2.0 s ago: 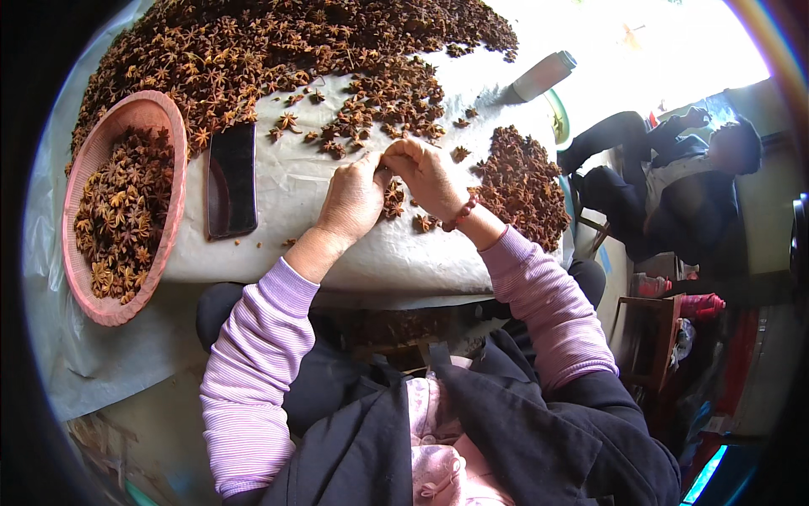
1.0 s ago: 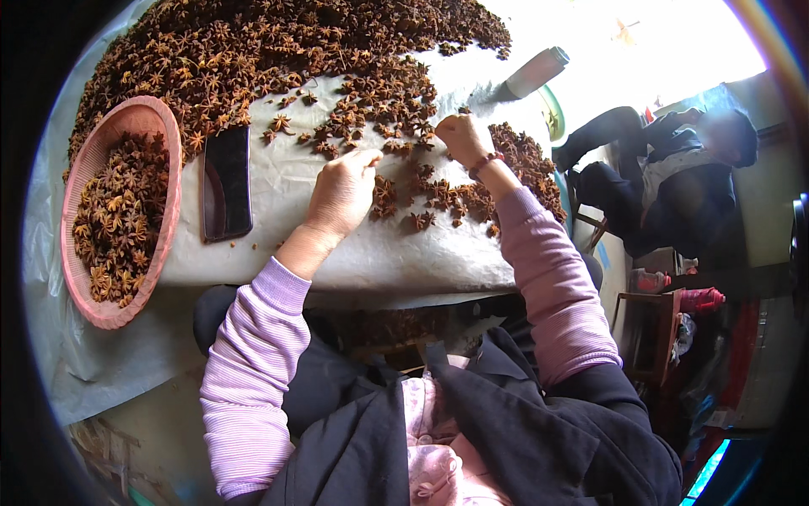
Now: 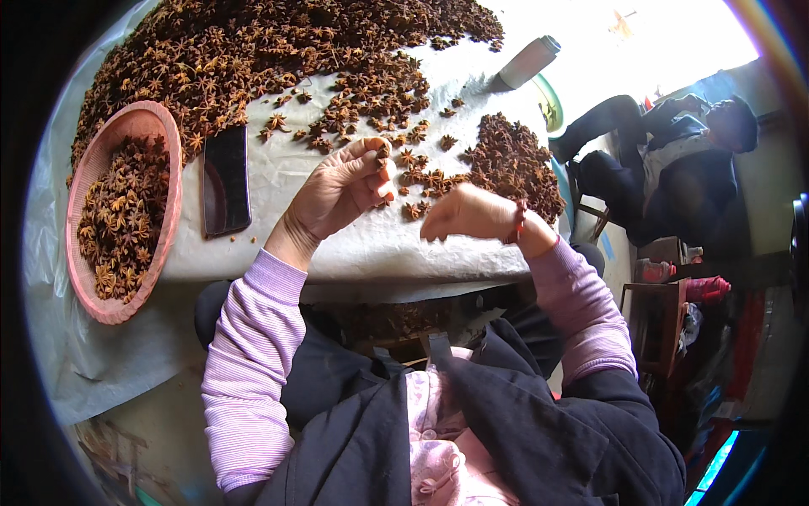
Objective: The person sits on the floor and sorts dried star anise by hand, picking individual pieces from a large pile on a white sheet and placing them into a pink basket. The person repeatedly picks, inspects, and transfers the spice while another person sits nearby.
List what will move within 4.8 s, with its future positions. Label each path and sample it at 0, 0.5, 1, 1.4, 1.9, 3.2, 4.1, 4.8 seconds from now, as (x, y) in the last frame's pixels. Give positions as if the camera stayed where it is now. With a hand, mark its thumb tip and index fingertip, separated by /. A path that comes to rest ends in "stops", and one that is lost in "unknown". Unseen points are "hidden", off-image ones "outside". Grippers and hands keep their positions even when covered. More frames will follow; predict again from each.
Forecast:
star anise pod: (383, 152) (355, 151) hidden hidden hidden hidden hidden hidden
left hand: (366, 154)/(381, 144) (357, 154)/(356, 146) (371, 186)/(377, 168) (329, 163)/(332, 159) (332, 144)/(325, 140) (407, 204)/(409, 203) (421, 259)/(435, 257) (403, 207)/(400, 207)
right hand: (431, 238)/(423, 238) (416, 156)/(405, 147) (396, 128)/(401, 133) (417, 199)/(408, 197) (389, 273)/(390, 270) (420, 204)/(405, 206) (444, 160)/(450, 158) (403, 196)/(399, 187)

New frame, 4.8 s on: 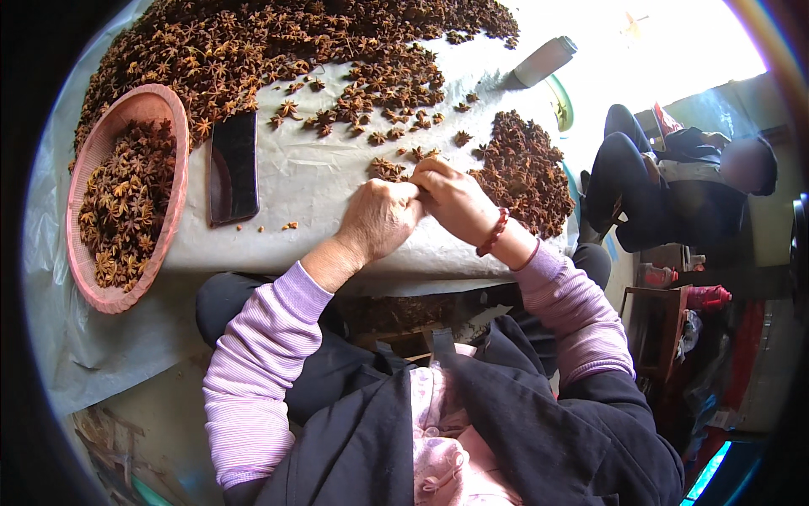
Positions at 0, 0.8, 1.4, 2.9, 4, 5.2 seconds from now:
left hand: (417, 201)/(413, 201) (393, 187)/(392, 193) (390, 183)/(389, 182) (365, 167)/(370, 161) (425, 272)/(438, 269) (326, 156)/(326, 156)
right hand: (416, 190)/(413, 181) (385, 110)/(391, 114) (364, 98)/(369, 98) (364, 118)/(363, 117) (347, 154)/(335, 150) (390, 167)/(381, 148)

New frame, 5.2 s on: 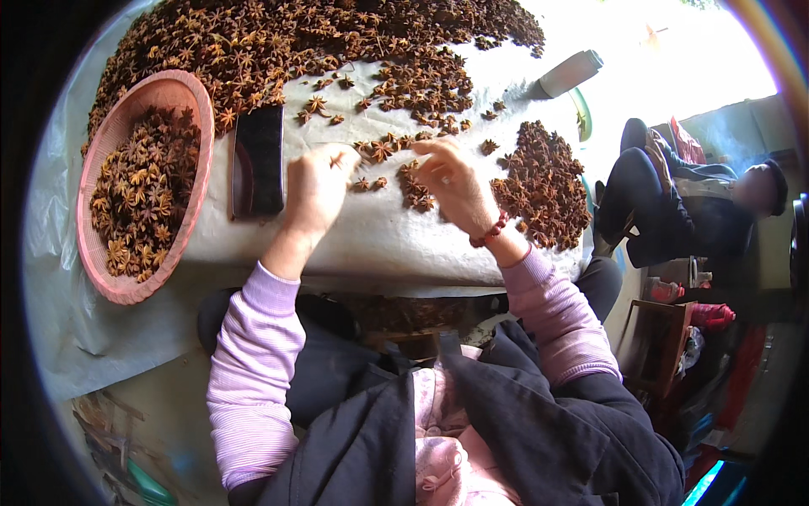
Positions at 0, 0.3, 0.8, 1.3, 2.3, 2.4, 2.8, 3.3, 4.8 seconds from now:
left hand: (353, 156)/(353, 157) (394, 196)/(392, 195) (435, 270)/(422, 264) (407, 206)/(404, 209) (336, 166)/(340, 166) (328, 162)/(332, 159) (346, 133)/(348, 114) (376, 148)/(377, 133) (395, 149)/(397, 139)
right hand: (417, 172)/(409, 152) (397, 211)/(393, 191) (375, 157)/(376, 145) (314, 99)/(319, 85) (346, 115)/(345, 117) (352, 123)/(352, 122) (427, 211)/(419, 213) (393, 103)/(395, 104) (433, 112)/(417, 100)

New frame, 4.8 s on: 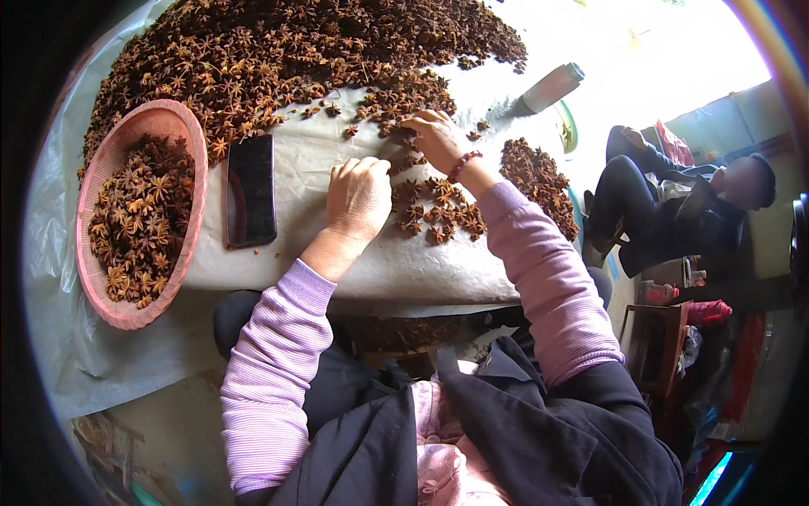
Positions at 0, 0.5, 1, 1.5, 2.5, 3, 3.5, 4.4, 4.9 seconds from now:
left hand: (383, 175)/(385, 165) (391, 176)/(392, 169) (378, 174)/(381, 168) (381, 173)/(382, 169) (430, 188)/(434, 165) (402, 170)/(409, 156) (387, 189)/(390, 181) (441, 202)/(441, 191) (367, 160)/(374, 153)
right hand: (419, 136)/(403, 124) (418, 118)/(419, 123) (412, 136)/(416, 133) (414, 126)/(419, 133) (492, 182)/(488, 167) (513, 189)/(504, 172) (487, 188)/(479, 181) (476, 204)/(470, 207) (407, 201)/(408, 187)

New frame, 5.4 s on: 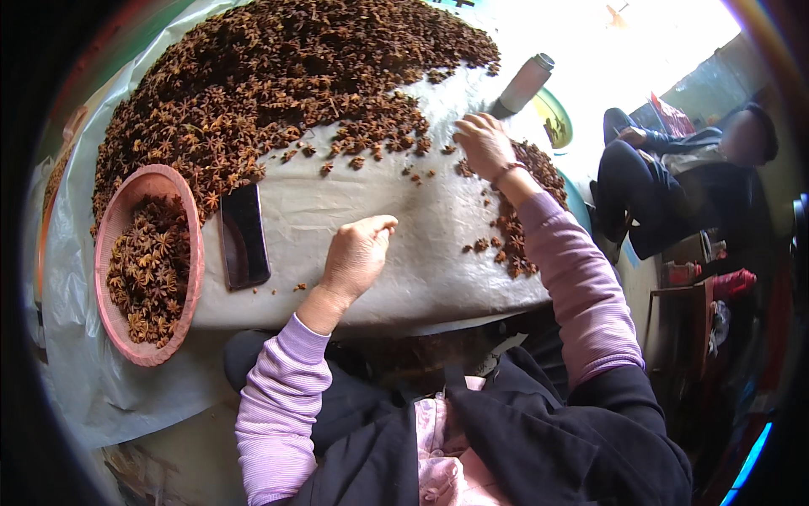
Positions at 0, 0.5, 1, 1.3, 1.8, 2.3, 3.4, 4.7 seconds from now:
left hand: (384, 229)/(392, 221) (327, 217)/(324, 194) (366, 228)/(369, 207) (357, 205)/(359, 173) (487, 329)/(481, 327) (411, 182)/(397, 192) (424, 209)/(406, 219) (389, 187)/(383, 186)
right hand: (457, 138)/(453, 127) (391, 205)/(367, 189) (382, 135)/(382, 130) (379, 189)/(371, 179) (465, 226)/(458, 225) (484, 210)/(476, 207) (490, 199)/(485, 187) (458, 212)/(449, 207)

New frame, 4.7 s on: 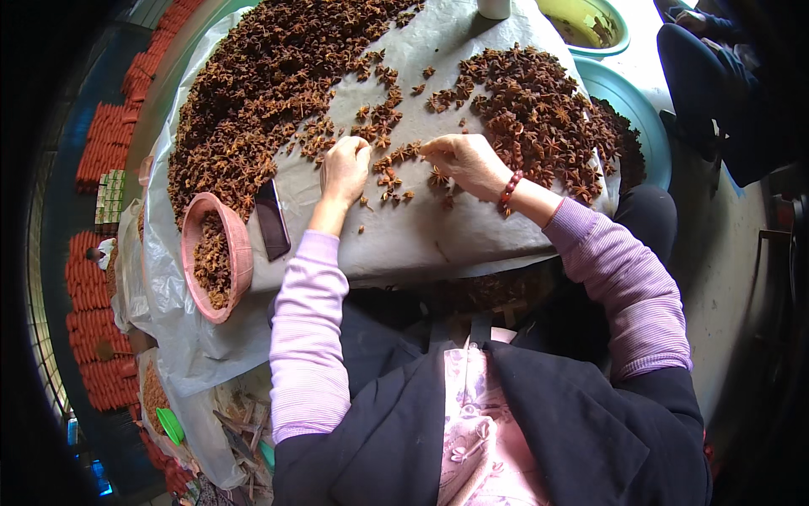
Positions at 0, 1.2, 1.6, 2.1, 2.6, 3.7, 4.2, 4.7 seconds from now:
left hand: (368, 147)/(366, 146) (394, 170)/(397, 162) (352, 170)/(349, 173) (364, 197)/(355, 200) (402, 238)/(404, 236) (410, 200)/(414, 178) (446, 146)/(441, 120) (375, 135)/(369, 139)
right hand: (426, 154)/(423, 150) (433, 149)/(444, 132) (441, 155)/(436, 147) (441, 166)/(437, 162) (422, 237)/(428, 238) (460, 175)/(455, 164) (477, 149)/(468, 134) (455, 186)/(446, 180)

